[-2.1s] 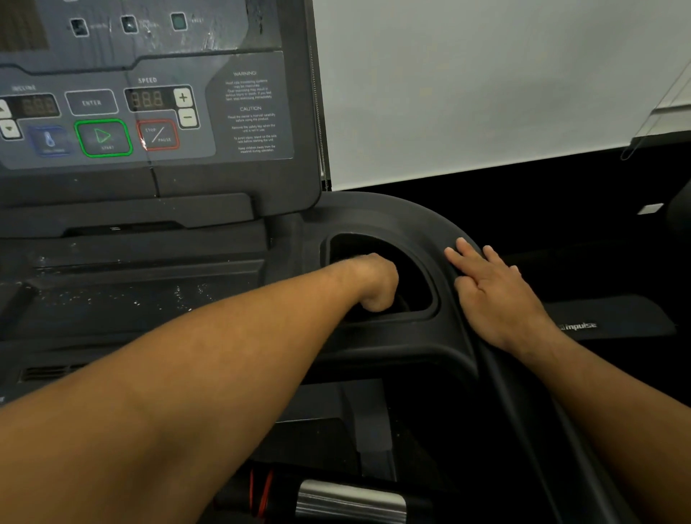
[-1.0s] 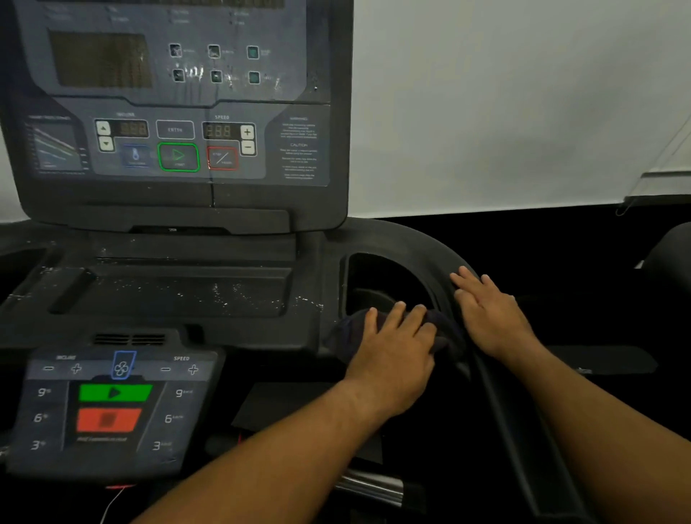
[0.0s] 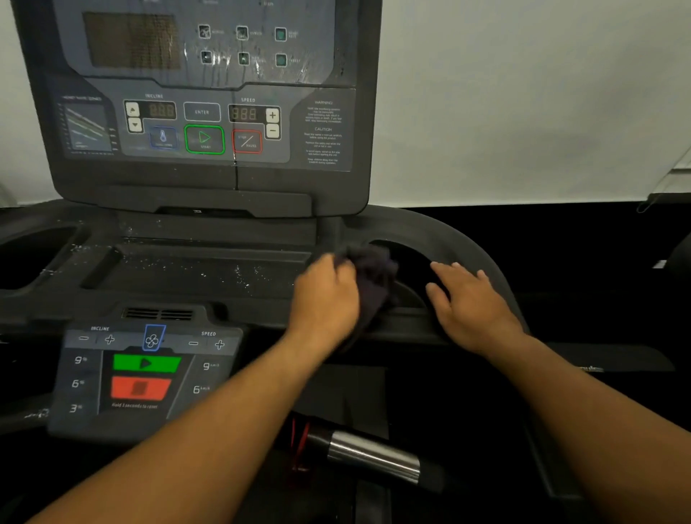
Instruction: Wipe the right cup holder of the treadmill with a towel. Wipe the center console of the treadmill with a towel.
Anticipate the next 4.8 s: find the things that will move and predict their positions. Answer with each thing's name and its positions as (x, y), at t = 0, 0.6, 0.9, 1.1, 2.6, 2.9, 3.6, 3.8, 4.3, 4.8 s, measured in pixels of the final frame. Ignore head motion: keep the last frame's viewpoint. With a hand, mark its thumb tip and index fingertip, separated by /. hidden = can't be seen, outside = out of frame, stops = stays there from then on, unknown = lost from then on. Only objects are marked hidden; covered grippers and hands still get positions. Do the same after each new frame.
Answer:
dark gray towel: (366, 281) (337, 283) (345, 249) (360, 233) (364, 281) (346, 312) (365, 232) (383, 235) (360, 267) (207, 192)
left hand: (339, 252)/(345, 257) (369, 301)/(357, 265) (378, 263)/(367, 234) (379, 244)/(374, 222) (371, 281)/(370, 278) (368, 345)/(356, 333) (392, 241)/(391, 226) (402, 243)/(404, 246) (347, 228)/(353, 251) (182, 120)/(204, 142)
right hand: (430, 282)/(432, 260) (411, 262)/(415, 245) (411, 260)/(412, 241) (411, 259)/(411, 242) (411, 261)/(415, 241) (412, 261)/(415, 241) (413, 260)/(416, 241) (418, 262)/(418, 242) (415, 264)/(416, 246) (395, 281)/(391, 262)

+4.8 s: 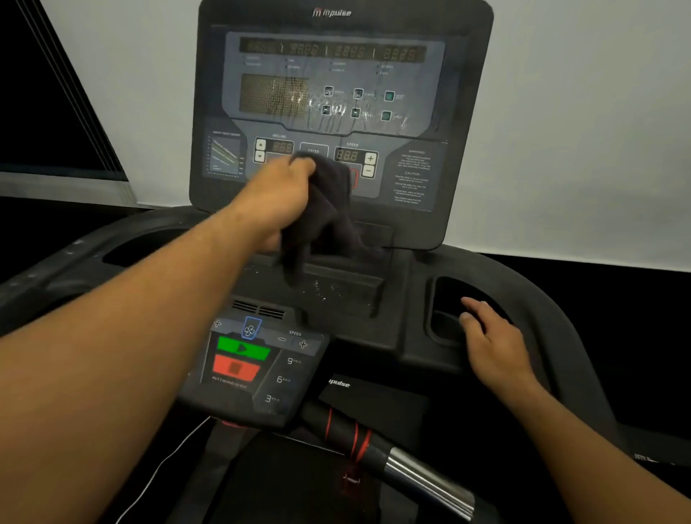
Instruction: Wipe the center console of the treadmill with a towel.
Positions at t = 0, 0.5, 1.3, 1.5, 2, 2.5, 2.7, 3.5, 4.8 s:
dark gray towel: (322, 216) (352, 297) (357, 288) (355, 296) (350, 292) (351, 283) (328, 299) (324, 277) (323, 281)
left hand: (316, 160)/(328, 178) (392, 311)/(382, 294) (409, 310)/(379, 278) (403, 336)/(378, 293) (371, 319)/(371, 295) (384, 296)/(376, 294) (314, 241)/(319, 249) (240, 290)/(224, 291) (241, 292)/(224, 289)
right hand: (464, 316)/(461, 298) (452, 321)/(450, 301) (452, 322)/(445, 304) (454, 323)/(445, 304) (449, 326)/(442, 306) (420, 314)/(422, 294) (340, 296)/(344, 281) (306, 297)/(299, 283) (309, 296)/(310, 279)

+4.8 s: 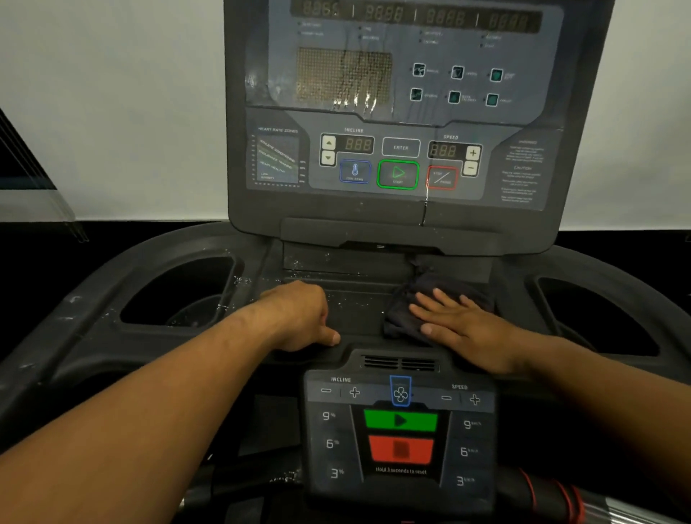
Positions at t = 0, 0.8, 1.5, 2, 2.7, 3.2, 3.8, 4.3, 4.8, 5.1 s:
dark gray towel: (432, 306) (384, 293) (393, 289) (329, 285) (339, 288) (317, 287) (292, 298) (242, 315) (236, 279) (228, 324)
left hand: (341, 337)/(316, 336) (335, 337)/(322, 335) (330, 334)/(323, 333) (320, 326)/(308, 342) (315, 328)/(315, 341) (295, 323)/(283, 333) (265, 322)/(262, 332) (205, 318)/(206, 323) (190, 325)/(195, 327) (181, 323)/(190, 323)
right hand: (424, 328)/(407, 304) (385, 320)/(364, 297) (398, 312)/(371, 286) (344, 304)/(321, 281) (342, 300)/(319, 278) (330, 314)/(313, 289) (295, 302)/(284, 283) (238, 323)/(222, 323) (229, 287)/(233, 257) (215, 343)/(209, 310)

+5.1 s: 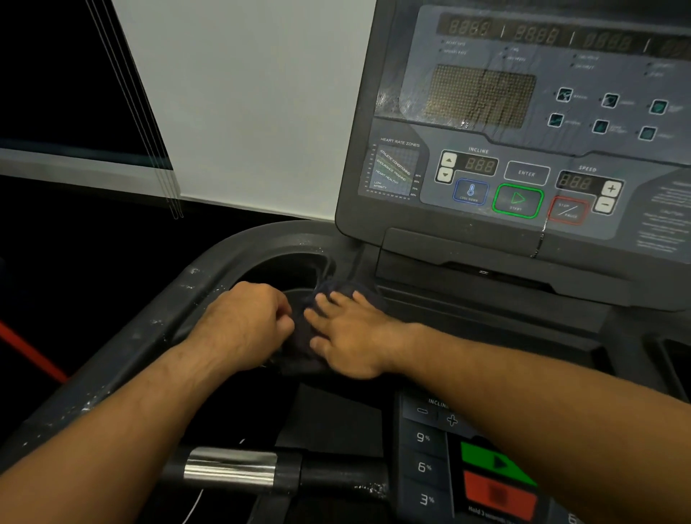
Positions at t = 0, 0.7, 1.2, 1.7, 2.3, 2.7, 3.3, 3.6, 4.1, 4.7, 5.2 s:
dark gray towel: (324, 321) (331, 277) (330, 338) (333, 341) (593, 364) (503, 422) (511, 434) (545, 523) (532, 490) (520, 501) (473, 446)
left hand: (289, 312)/(294, 313) (289, 297)/(301, 290) (294, 298)/(308, 286) (295, 327)/(312, 317) (385, 338)/(393, 323) (396, 348)/(402, 343) (433, 377)/(433, 393) (440, 430)/(434, 369) outside/(434, 372) outside/(434, 373) (386, 520)/(410, 394)
right hand: (312, 337)/(307, 303) (318, 289)/(326, 264) (327, 333)/(318, 306) (322, 339)/(318, 323) (592, 361)/(564, 368) (519, 444)/(520, 379) (520, 459)/(539, 394) outside/(514, 490) outside/(514, 449) outside/(482, 466) (440, 473)/(454, 404)

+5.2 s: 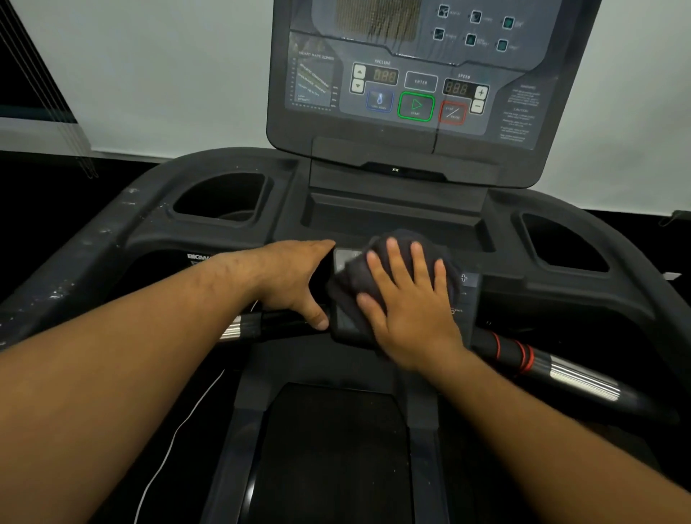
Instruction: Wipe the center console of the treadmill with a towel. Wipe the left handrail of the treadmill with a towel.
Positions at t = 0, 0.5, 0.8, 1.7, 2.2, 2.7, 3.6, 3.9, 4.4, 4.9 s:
dark gray towel: (387, 276) (358, 265) (362, 292) (339, 253) (339, 258) (346, 261) (281, 320) (258, 330) (282, 320) (280, 324)
left hand: (328, 329)/(342, 255) (302, 312)/(307, 216) (277, 330)/(285, 239) (273, 337)/(272, 306) (270, 341)/(271, 309) (271, 339)/(273, 306) (188, 279)/(208, 254) (187, 309)/(208, 279) (190, 312)/(206, 283) (179, 313)/(194, 279)
right hand: (365, 296)/(373, 254) (331, 268)/(343, 230) (331, 328)/(342, 285) (332, 249)/(344, 223) (327, 254)/(338, 225) (333, 269)/(340, 234) (266, 350)/(259, 300) (245, 348)/(273, 315) (294, 323)/(277, 298) (298, 329)/(295, 315)

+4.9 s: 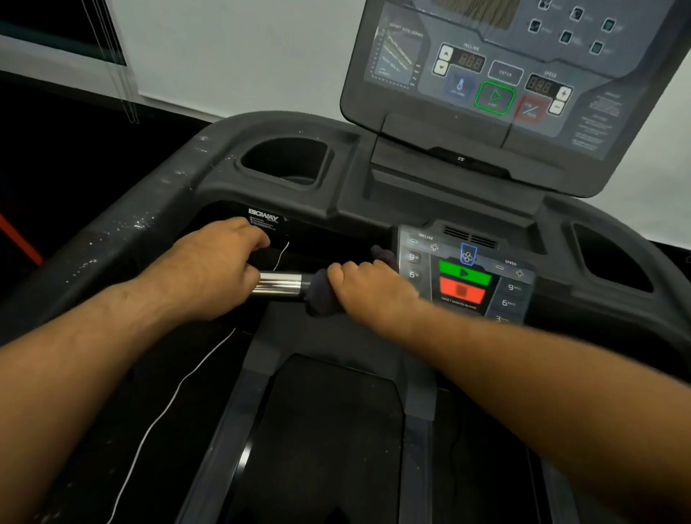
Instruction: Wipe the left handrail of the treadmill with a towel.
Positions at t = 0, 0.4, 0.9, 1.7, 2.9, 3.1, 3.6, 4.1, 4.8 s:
dark gray towel: (335, 288) (359, 288) (348, 289) (288, 279) (203, 284) (204, 292) (186, 282) (187, 291) (182, 290)
left hand: (256, 260)/(269, 231) (278, 265)/(292, 235) (287, 236)/(305, 215) (163, 217)/(194, 196) (117, 286)/(56, 269) (117, 286)/(61, 272) (118, 285)/(59, 270) stops
right hand: (353, 296)/(348, 283) (355, 319)/(347, 285) (342, 319)/(332, 276) (253, 299)/(273, 272) (191, 294)/(192, 264) (199, 323)/(194, 259) (175, 303)/(197, 263) (143, 303)/(173, 290) (174, 298)/(192, 268)

